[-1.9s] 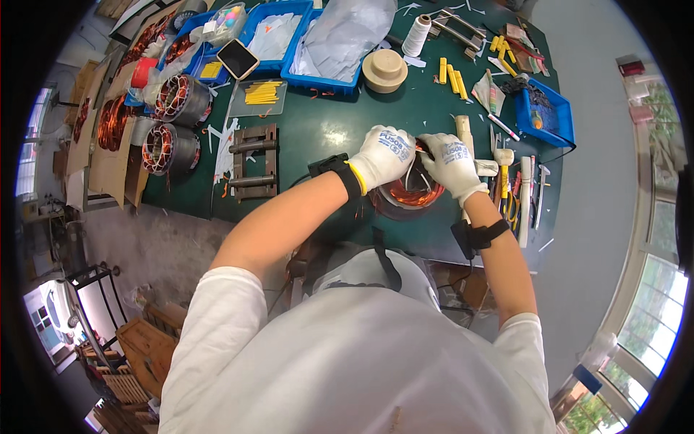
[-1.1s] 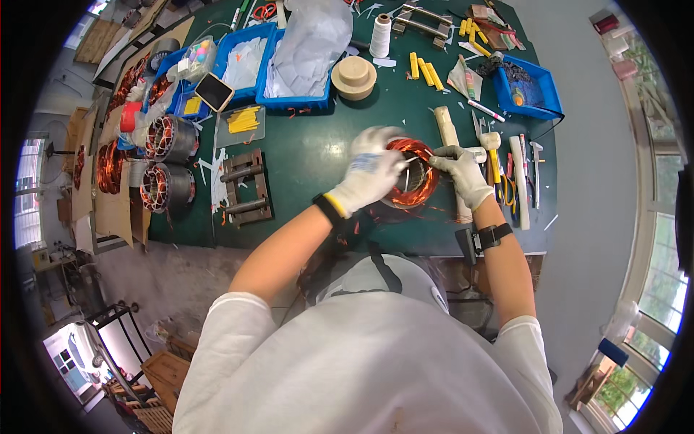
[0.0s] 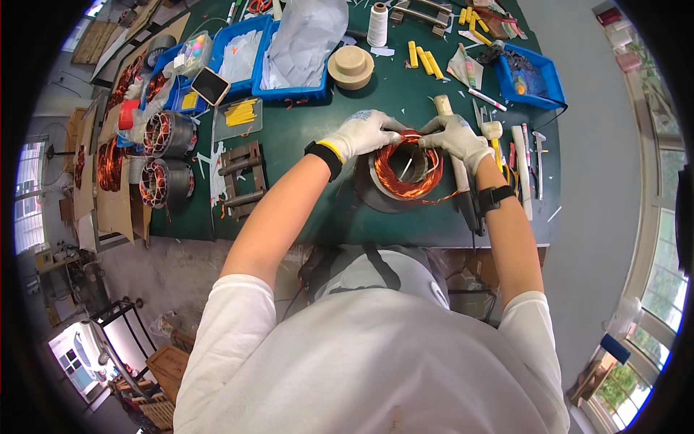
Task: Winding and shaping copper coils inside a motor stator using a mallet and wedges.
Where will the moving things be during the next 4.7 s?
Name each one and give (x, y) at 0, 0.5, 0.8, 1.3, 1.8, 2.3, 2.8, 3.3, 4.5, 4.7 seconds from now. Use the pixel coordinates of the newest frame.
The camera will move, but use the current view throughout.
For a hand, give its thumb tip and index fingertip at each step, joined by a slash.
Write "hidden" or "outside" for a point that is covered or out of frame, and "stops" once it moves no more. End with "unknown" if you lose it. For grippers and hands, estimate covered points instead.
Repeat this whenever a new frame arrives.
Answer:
motor stator with copper windings: (406, 168) (411, 170) (410, 171) (413, 171) (409, 173) (410, 171) (410, 171) (412, 172) (421, 171) (413, 171)
left hand: (395, 140)/(397, 132) (410, 176)/(410, 173) (405, 175)/(404, 176) (406, 170)/(399, 141) (390, 148)/(396, 134) (421, 244)/(424, 228) (368, 217)/(355, 160) (393, 141)/(387, 125) (400, 208)/(403, 184) (410, 212)/(407, 191)
right hand: (426, 142)/(428, 134) (435, 163)/(441, 157) (435, 167)/(440, 163) (426, 153)/(428, 132) (419, 150)/(419, 136) (475, 126)/(467, 115) (441, 242)/(462, 199) (445, 185)/(447, 191) (491, 207)/(502, 196) (502, 205)/(513, 192)

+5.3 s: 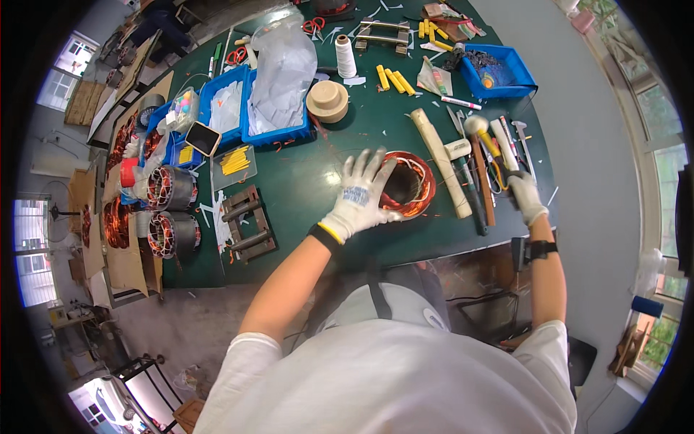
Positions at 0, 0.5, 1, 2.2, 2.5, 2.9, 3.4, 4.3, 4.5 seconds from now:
motor stator with copper windings: (401, 186) (402, 185) (402, 185) (393, 201) (387, 206) (385, 207) (379, 204) (371, 201) (373, 199)
mallet with yellow and black handle: (496, 155) (566, 165) (504, 187) (588, 168) (442, 210) (407, 239) (417, 232) (416, 225) (572, 132)
left hand: (397, 221)/(392, 161) (403, 225)/(375, 163) (407, 223)/(376, 164) (378, 246)/(356, 171) (396, 242)/(357, 181) (378, 244)/(354, 176) (387, 241)/(349, 182) (381, 243)/(345, 183) (375, 240)/(343, 177)
right hand: (508, 183)/(506, 177) (527, 235)/(541, 204) (474, 235)/(500, 191) (544, 234)/(541, 204) (487, 295)/(477, 262) (455, 291)/(442, 258) (466, 281)/(461, 244) (464, 272)/(454, 242) (528, 185)/(530, 164)

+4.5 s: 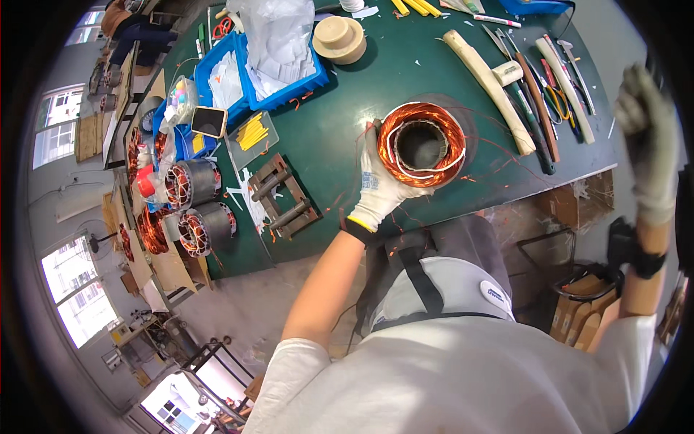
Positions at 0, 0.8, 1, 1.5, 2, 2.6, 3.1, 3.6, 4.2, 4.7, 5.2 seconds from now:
motor stator with copper windings: (423, 145) (417, 141) (419, 138) (417, 133) (418, 135) (420, 132) (426, 127) (430, 126) (437, 123) (444, 129) (435, 133)
mallet with yellow and black handle: hidden (592, 35) (582, 63) (481, 122) (479, 140) outside hidden hidden (525, 72) (574, 67) (565, 89)
left hand: (432, 193)/(380, 123) (427, 177)/(375, 131) (437, 183)/(365, 128) (439, 173)/(363, 125) (417, 176)/(367, 105) (434, 165)/(365, 109) (433, 191)/(371, 110) (448, 181)/(382, 115) (449, 162)/(380, 105) (437, 175)/(433, 157) (404, 183)/(386, 163)
right hand: (613, 125)/(608, 96) (618, 139)/(600, 100) (569, 137)/(556, 96) (562, 158)/(561, 121) (560, 195)/(540, 137) (616, 117)/(595, 91) (634, 95)/(624, 78) unknown

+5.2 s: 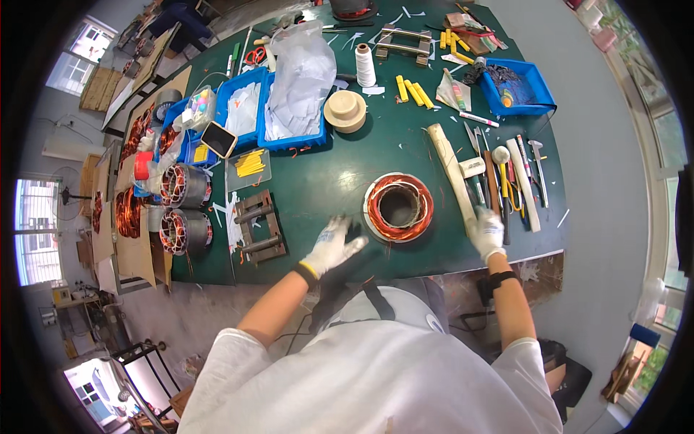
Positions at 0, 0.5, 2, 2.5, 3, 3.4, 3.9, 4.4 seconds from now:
thick pale wooden stick: (454, 178) (462, 171) (470, 204) (449, 210) (494, 218) (475, 207) (443, 148) (538, 126)
left hand: (363, 242)/(353, 222) (401, 180)/(401, 171) (384, 232)/(390, 211) (396, 240)/(395, 206) (274, 223)/(271, 218) (382, 263)/(346, 208) (417, 179)/(425, 161) (263, 142)/(284, 124)
right hand: (471, 223)/(479, 206) (464, 220)/(474, 210) (452, 264)/(465, 255) (455, 264)/(469, 255) (477, 274)/(490, 255) (460, 249)/(466, 227) (425, 184)/(435, 169) (520, 163)/(525, 146)

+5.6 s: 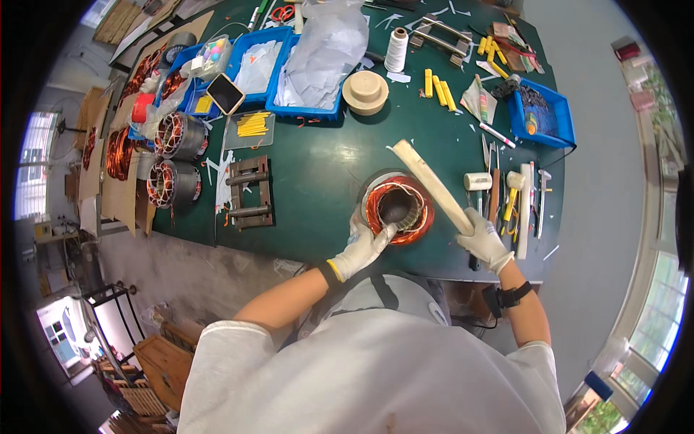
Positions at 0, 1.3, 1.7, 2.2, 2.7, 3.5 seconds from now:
thick pale wooden stick: (435, 188) (496, 203) stops
left hand: (391, 228)/(371, 200) (306, 144)/(282, 108) (420, 224)/(439, 196) (421, 202)/(414, 213) (402, 235)/(417, 175) (345, 202)/(343, 185)
right hand: (457, 240)/(461, 220) (419, 185)/(429, 161) (421, 216)/(416, 205) (439, 214)/(462, 180) (395, 216)/(405, 216) (398, 200)/(398, 194)

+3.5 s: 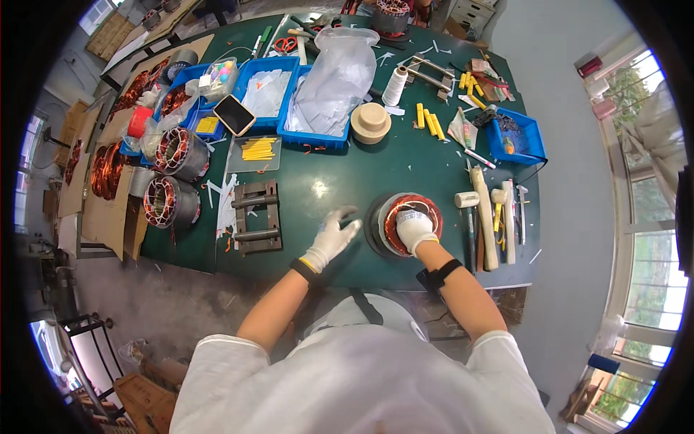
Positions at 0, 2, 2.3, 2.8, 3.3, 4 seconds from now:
motor stator with copper windings: (406, 225) (410, 228) (409, 230) (371, 228) (370, 219) (368, 223)
left hand: (357, 222)/(353, 207) (396, 212)/(380, 201) (394, 227)/(382, 210) (358, 219)/(346, 208) (295, 227)/(280, 210) (264, 198)/(254, 185)
right hand: (402, 219)/(400, 215) (431, 231)/(427, 231) (426, 222)/(427, 228) (399, 230)/(403, 231) (358, 246)/(348, 205) (370, 231)/(368, 198)

